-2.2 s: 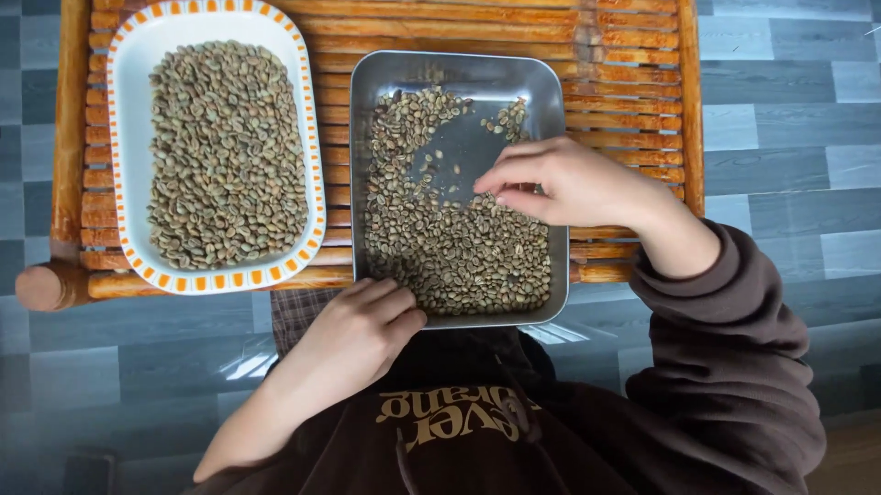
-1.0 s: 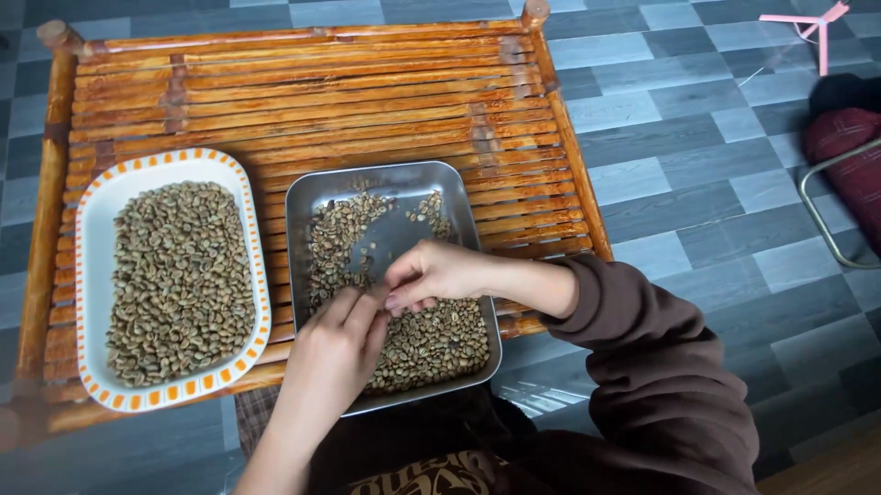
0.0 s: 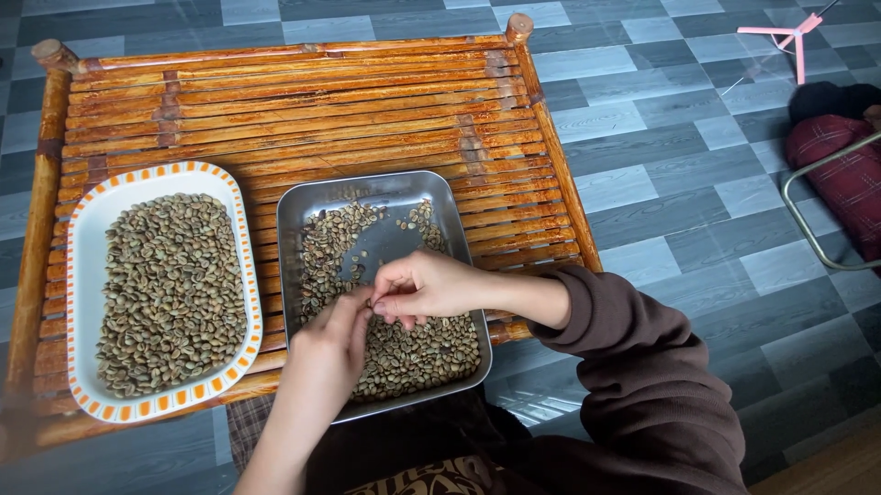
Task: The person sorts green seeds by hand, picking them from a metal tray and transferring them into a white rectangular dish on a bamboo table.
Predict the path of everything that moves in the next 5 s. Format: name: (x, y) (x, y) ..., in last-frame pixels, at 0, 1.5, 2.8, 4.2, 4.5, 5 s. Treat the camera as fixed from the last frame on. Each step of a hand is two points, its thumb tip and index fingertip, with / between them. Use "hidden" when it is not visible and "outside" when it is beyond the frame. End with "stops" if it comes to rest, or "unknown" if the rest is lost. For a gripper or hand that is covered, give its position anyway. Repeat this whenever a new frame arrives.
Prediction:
left hand: (358, 314)/(360, 293) (360, 323)/(358, 307) (218, 289)/(206, 261) (368, 314)/(373, 282) (356, 311)/(357, 295) (202, 289)/(196, 267)
right hand: (383, 314)/(385, 313) (398, 294)/(380, 283) (401, 319)/(384, 315) (375, 300)/(372, 300) (377, 304)/(369, 307) (391, 339)/(375, 336)

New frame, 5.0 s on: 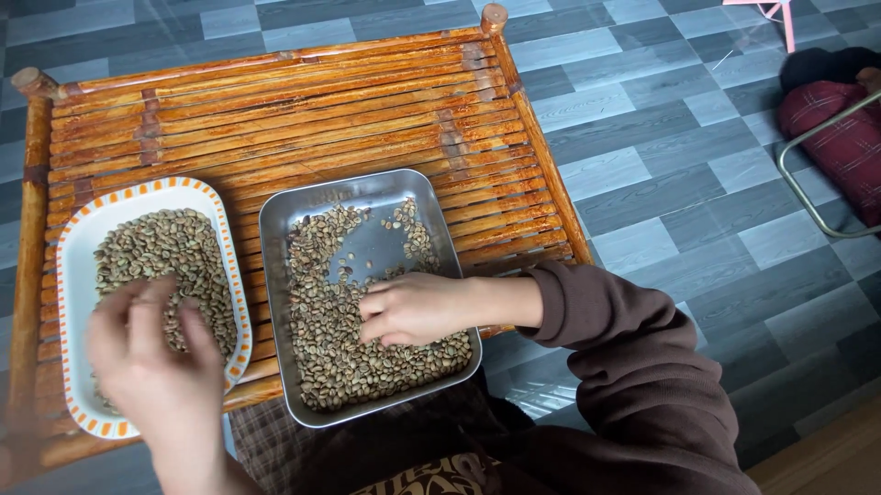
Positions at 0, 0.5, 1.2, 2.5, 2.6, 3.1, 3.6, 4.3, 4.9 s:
left hand: (190, 306)/(181, 285) (352, 354)/(361, 343) (352, 352)/(366, 329) (354, 320)/(345, 306) (328, 314)/(323, 308) (332, 326)/(324, 310) (360, 326)/(357, 306) (295, 302)/(313, 295) (348, 295)/(353, 289)
right hand: (386, 341)/(370, 339) (385, 303)/(375, 306) (406, 334)/(393, 320) (369, 309)/(363, 313) (371, 315)/(358, 317) (387, 312)/(388, 314) (375, 314)/(368, 314) (368, 232)/(339, 262) (369, 258)/(341, 273)

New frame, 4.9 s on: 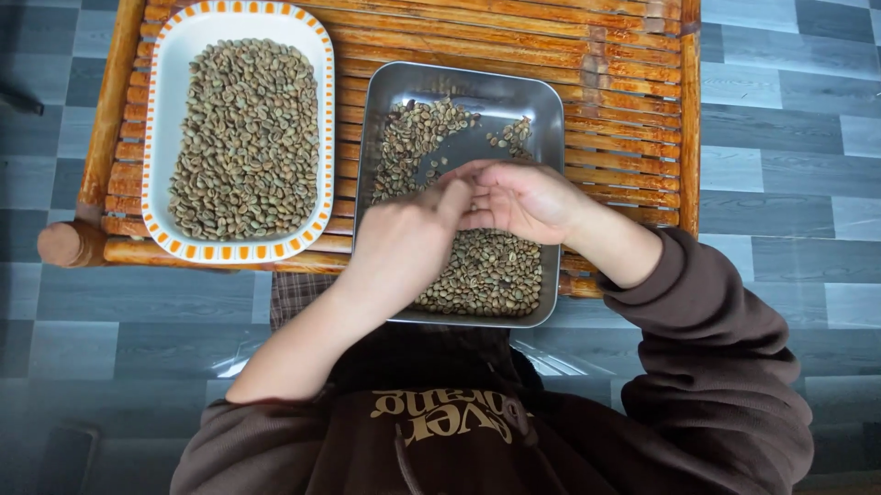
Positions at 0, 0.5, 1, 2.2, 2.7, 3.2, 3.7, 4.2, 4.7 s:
left hand: (450, 205)/(454, 200) (412, 221)/(417, 205) (426, 234)/(428, 222) (414, 251)/(410, 242) (419, 210)/(411, 215) (395, 180)/(444, 196) (266, 135)/(293, 132) (416, 227)/(418, 218) (419, 258)/(432, 243)
right hand: (477, 174)/(441, 181) (460, 240)/(452, 232) (474, 208)/(463, 211) (456, 239)/(457, 243) (453, 253)/(451, 247) (474, 193)/(448, 194) (457, 235)/(438, 231) (454, 237)/(448, 242) (475, 253)/(471, 243)

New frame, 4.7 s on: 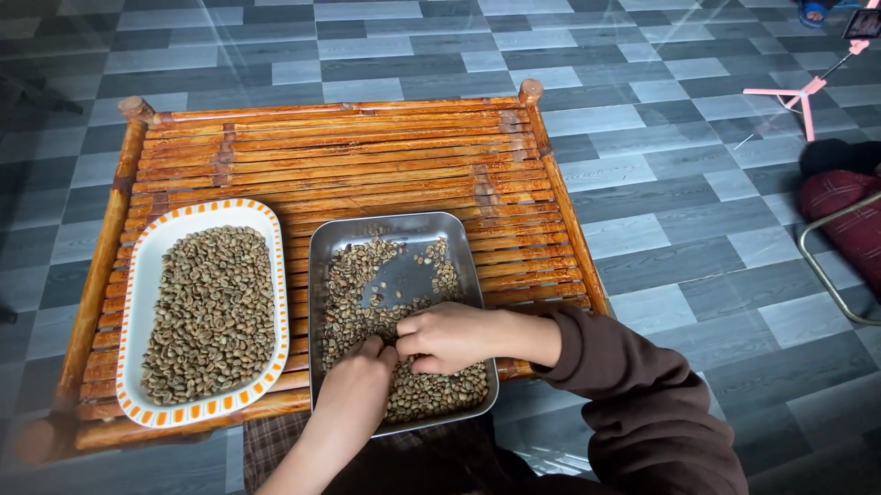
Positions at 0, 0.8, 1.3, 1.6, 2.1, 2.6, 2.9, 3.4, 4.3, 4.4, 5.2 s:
left hand: (374, 380)/(383, 363) (368, 352)/(375, 335) (379, 360)/(383, 332) (403, 393)/(401, 375) (388, 379)/(398, 361) (362, 348)/(374, 343) (355, 346)/(369, 340) (397, 327)/(402, 322) (365, 353)/(378, 358) (366, 350)/(376, 345) (390, 344)/(391, 346)
right hand: (420, 363)/(414, 354) (418, 369)/(403, 355) (416, 336)/(413, 338) (428, 363)/(422, 350) (421, 343)/(421, 349) (420, 315)/(409, 315) (428, 304)/(417, 308) (434, 315)/(424, 306) (418, 319)/(416, 327) (417, 314)/(414, 321) (433, 355)/(426, 347)

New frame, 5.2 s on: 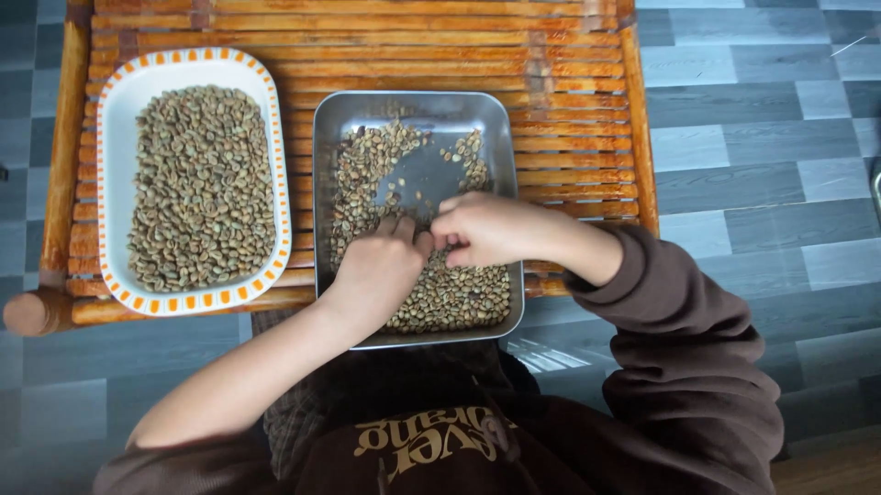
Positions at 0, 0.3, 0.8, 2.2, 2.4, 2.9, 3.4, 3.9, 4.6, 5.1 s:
left hand: (407, 242)/(408, 244) (405, 238)/(404, 240) (406, 250)/(418, 253) (389, 272)/(393, 257) (393, 263)/(399, 254) (422, 228)/(423, 195) (237, 177)/(252, 165) (385, 238)/(393, 222) (369, 211)/(379, 211) (347, 185)/(386, 189)
right hand: (454, 261)/(447, 250) (450, 264)/(448, 256) (448, 237)/(440, 237) (423, 246)/(421, 251) (429, 238)/(430, 239) (429, 198)/(418, 197) (433, 212)/(422, 211) (423, 242)/(419, 236) (414, 237)/(402, 223) (430, 195)/(420, 205)

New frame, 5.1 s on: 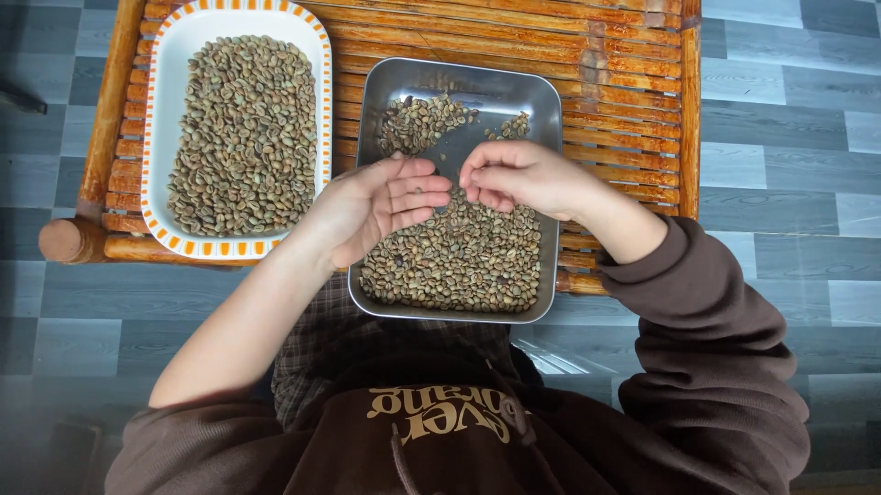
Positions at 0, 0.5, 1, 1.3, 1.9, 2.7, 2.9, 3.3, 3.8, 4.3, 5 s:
small bunch of green seeds: hidden hidden hidden hidden hidden (432, 195) (422, 196) (403, 197) hidden hidden hidden
green seed: hidden hidden hidden hidden hidden (463, 202) (466, 193) (470, 174) hidden hidden hidden
left hand: (397, 157)/(431, 167) (382, 133)/(420, 158) (317, 155)/(305, 144) (423, 268)/(430, 252) (441, 255)/(441, 253) (432, 193)/(451, 202) (422, 183)/(445, 186) (400, 166)/(436, 178) (329, 112)/(362, 150) (386, 207)/(387, 194) (443, 226)/(449, 229)
right hand: (476, 178)/(464, 187) (484, 164)/(452, 156) (449, 256)/(432, 237) (463, 231)/(457, 232) (479, 228)/(472, 221) (476, 190)/(448, 199) (488, 180)/(456, 182) (493, 173)/(456, 163) (480, 186)/(450, 184) (453, 232)/(440, 235) (466, 201)/(459, 206)

